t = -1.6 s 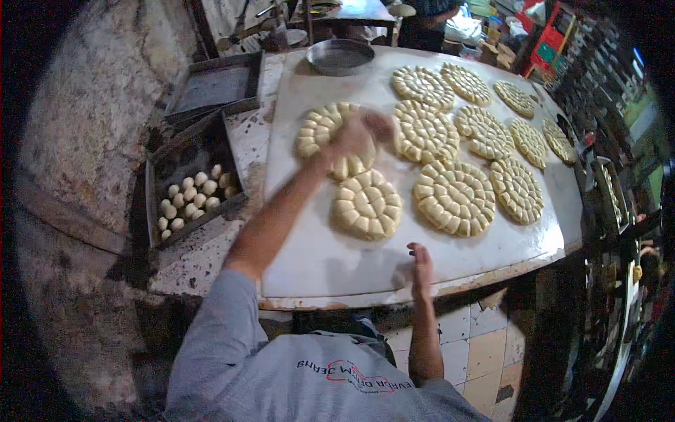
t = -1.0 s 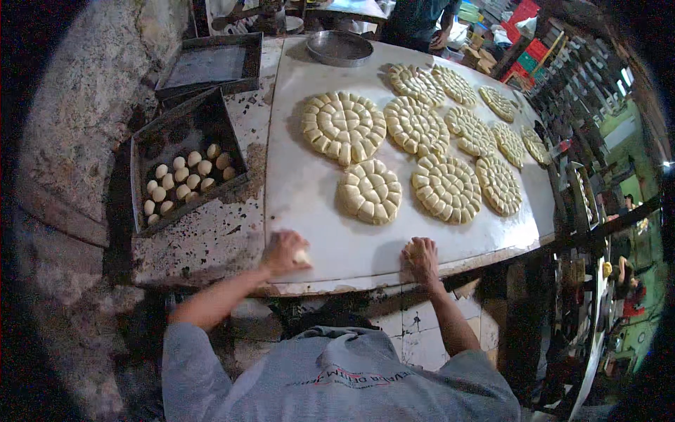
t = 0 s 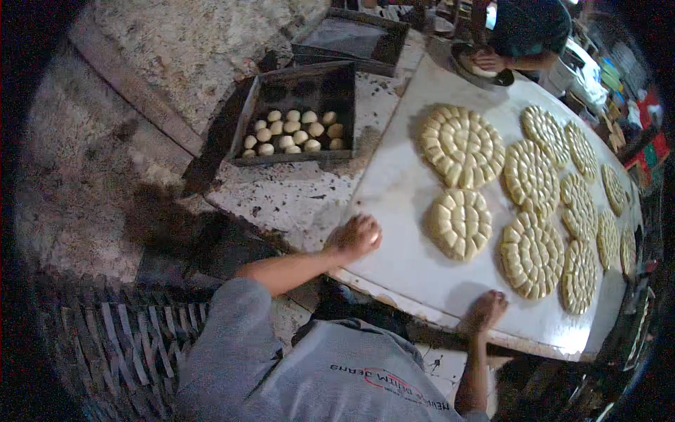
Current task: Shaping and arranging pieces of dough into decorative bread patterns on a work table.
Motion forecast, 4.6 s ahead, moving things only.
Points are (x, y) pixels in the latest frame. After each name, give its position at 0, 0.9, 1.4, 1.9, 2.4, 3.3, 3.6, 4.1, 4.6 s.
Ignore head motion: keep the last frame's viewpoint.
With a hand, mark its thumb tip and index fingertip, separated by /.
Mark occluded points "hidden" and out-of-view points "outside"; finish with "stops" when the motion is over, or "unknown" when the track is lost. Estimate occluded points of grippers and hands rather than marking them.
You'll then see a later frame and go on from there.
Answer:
dough ball: (372, 238) (341, 149) (325, 105) stops
dough ball: (445, 258) (371, 155) (345, 118) stops
dough ball: hidden hidden hidden hidden hidden (374, 280) (378, 242) (371, 226) (367, 236)
dough ball: hidden hidden hidden hidden hidden (451, 319) (475, 294) (487, 293) (466, 266)
left hand: (381, 232)/(380, 228) (315, 100)/(315, 97) (341, 207)/(345, 212) (423, 237)/(413, 241) (410, 266)/(407, 262) (369, 279)/(371, 276) (392, 249)/(383, 236) (377, 228)/(373, 226) (375, 237)/(373, 233)
right hand: (485, 294)/(488, 291) (362, 154)/(374, 138) (388, 185)/(400, 179) (469, 249)/(476, 252) (452, 268)/(480, 263) (450, 321)/(460, 314) (472, 289)/(488, 290) (487, 289)/(493, 284) (479, 308)/(484, 303)

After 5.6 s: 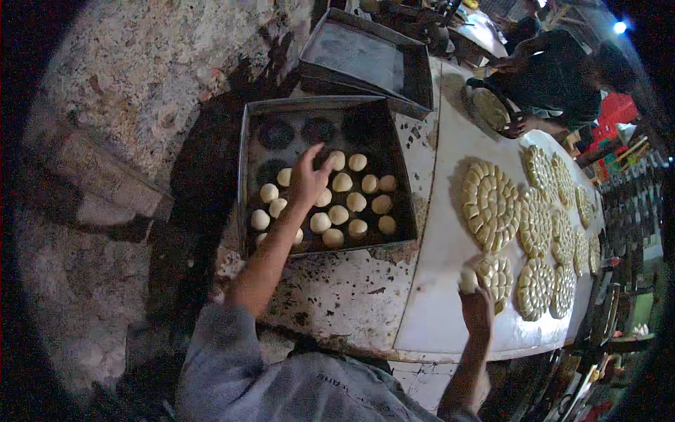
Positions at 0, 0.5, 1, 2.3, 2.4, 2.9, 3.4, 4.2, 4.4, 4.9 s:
small segmented dough round: (496, 282) (496, 282) (484, 275) (489, 282) stops
dough ball: (468, 281) (371, 159) stops
dough ball: hidden hidden hidden (429, 315) (435, 309) (424, 307) (412, 304) (259, 183) (294, 160) (294, 160)
dough ball: hidden hidden hidden (494, 325) (499, 313) hidden hidden (402, 251) (378, 148) (319, 158)
left hand: (338, 164)/(329, 151) (383, 316)/(384, 309) (462, 314)/(457, 313) (440, 315)/(439, 308) (448, 298)/(445, 294) (424, 290)/(421, 290) (417, 300)/(417, 299) (273, 157)/(264, 151) (279, 170)/(266, 153) (423, 345)/(424, 339)
right hand: (475, 289)/(477, 273) (427, 246)/(436, 238) (499, 291)/(501, 291) (493, 324)/(504, 320) (497, 311)/(507, 307) (498, 312)/(503, 309) (505, 317)/(512, 313) (401, 264)/(402, 238) (380, 157)/(391, 137) (480, 300)/(485, 297)

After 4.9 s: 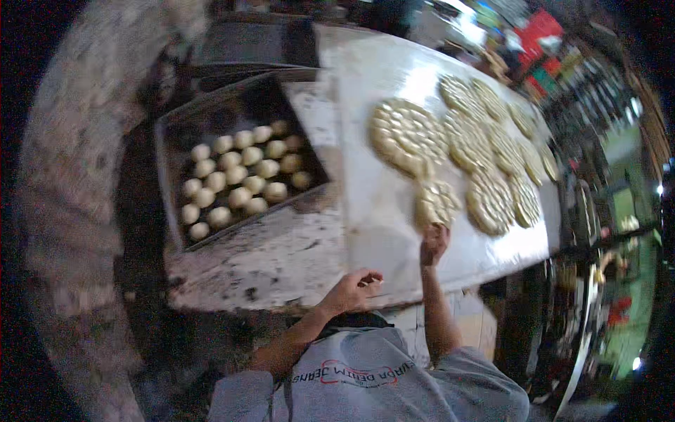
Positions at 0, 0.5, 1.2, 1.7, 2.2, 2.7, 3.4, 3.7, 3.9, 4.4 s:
dough ball: hidden hidden (391, 267) (391, 271) (415, 268) (399, 255) (257, 202) (194, 176) stops
dough ball: hidden hidden hidden (455, 264) hidden hidden (440, 263) (282, 208) (190, 123) (192, 160)
left hand: (379, 286)/(381, 281) (415, 207)/(401, 209) (405, 277)/(404, 271) (395, 250)/(391, 253) (424, 268)/(423, 265) (409, 264)/(408, 261) (213, 174)/(211, 165) (196, 179)/(185, 160) (204, 278)/(203, 264) (333, 291)/(338, 280)
right hand: (430, 229)/(434, 225) (458, 244)/(458, 246) (402, 279)/(405, 262) (463, 257)/(459, 253) (435, 262)/(438, 256) (453, 259)/(455, 256) (442, 256)/(441, 251) (276, 221)/(273, 196) (178, 133)/(182, 110) (420, 227)/(423, 228)

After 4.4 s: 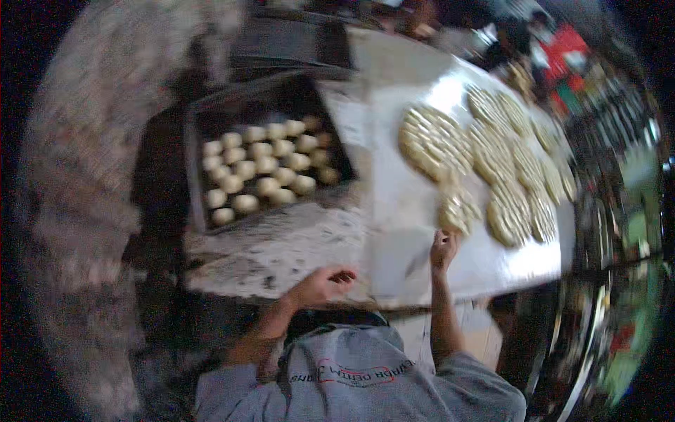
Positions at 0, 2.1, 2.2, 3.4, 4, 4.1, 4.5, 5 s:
small segmented dough round: (458, 210) (458, 210) (458, 210) (458, 210) (458, 210) (458, 210) (460, 218) (461, 225)
dough ball: hidden hidden hidden (216, 115) (237, 120) stops
dough ball: hidden hidden hidden (408, 211) (217, 124) stops
left hand: (350, 286)/(355, 276) (425, 244)/(421, 243) (420, 265)/(418, 264) (229, 121)/(224, 113) (323, 249)/(327, 239) (372, 279)/(374, 273) (452, 203)/(442, 190) (401, 268)/(388, 258)
right hand: (441, 231)/(443, 232) (458, 245)/(464, 241) (449, 259)/(451, 255) (417, 216)/(415, 204) (364, 175)/(368, 168) (430, 218)/(435, 215) (472, 251)/(472, 251) (475, 237)/(475, 237)

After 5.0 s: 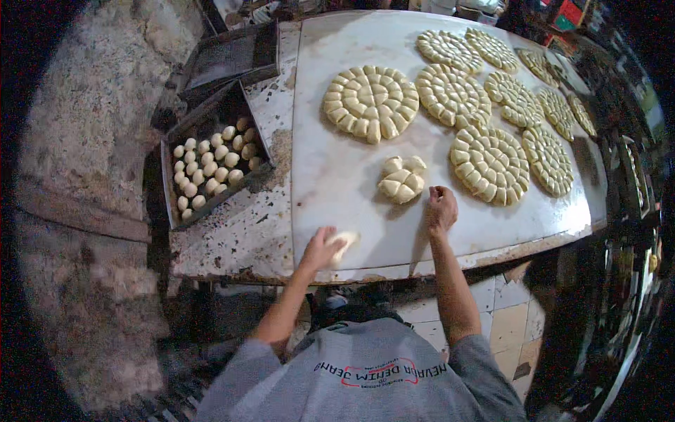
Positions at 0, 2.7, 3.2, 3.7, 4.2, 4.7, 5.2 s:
small segmented dough round: (402, 179) (402, 179) (402, 179) (376, 173) (384, 185) (377, 190) (377, 190)
dough ball: (341, 245) (203, 133) stops
dough ball: hidden (264, 17) (212, 124) stops
dough ball: hidden hidden hidden hidden (343, 178) (338, 255) (331, 220)
left hand: (343, 240)/(333, 233) (222, 146)/(220, 140) (289, 256)/(305, 247) (373, 151)/(364, 145) (346, 175)/(333, 178) (342, 268)/(346, 255) (339, 210)/(329, 210)
right hand: (437, 190)/(439, 190) (269, 32)/(276, 5) (337, 166)/(341, 166) (421, 209)/(422, 209) (431, 216)/(432, 215) (354, 250)/(355, 234) (434, 197)/(442, 188)

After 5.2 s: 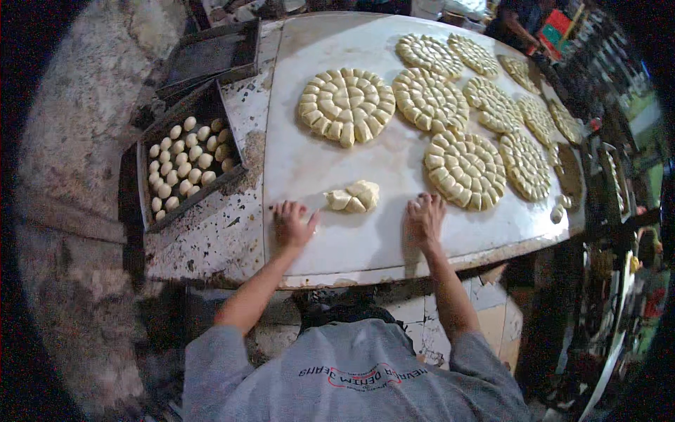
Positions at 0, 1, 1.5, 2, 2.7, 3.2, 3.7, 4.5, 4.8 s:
dough ball: (307, 224) (219, 134) (187, 98) (204, 117) stops
dough ball: (416, 206) (391, 226) (376, 238) (234, 84) hidden hidden (215, 108) stops
dough piece: hidden hidden hidden hidden hidden (427, 228) (381, 244) (384, 223) (423, 197)
left hand: (315, 214)/(305, 213) (324, 211)/(316, 208) (192, 96)/(187, 94) (218, 196)/(224, 188) (350, 189)/(343, 185) (359, 192)/(354, 186) (388, 251)/(394, 234) (343, 234)/(339, 234) (300, 202)/(297, 202)
right hand: (412, 204)/(421, 196) (417, 193)/(422, 189) (365, 234)/(368, 224) (221, 93)/(224, 76) (362, 190)/(368, 189) (434, 231)/(438, 229) (377, 261)/(382, 231) (388, 220)/(392, 212) (423, 194)/(429, 190)

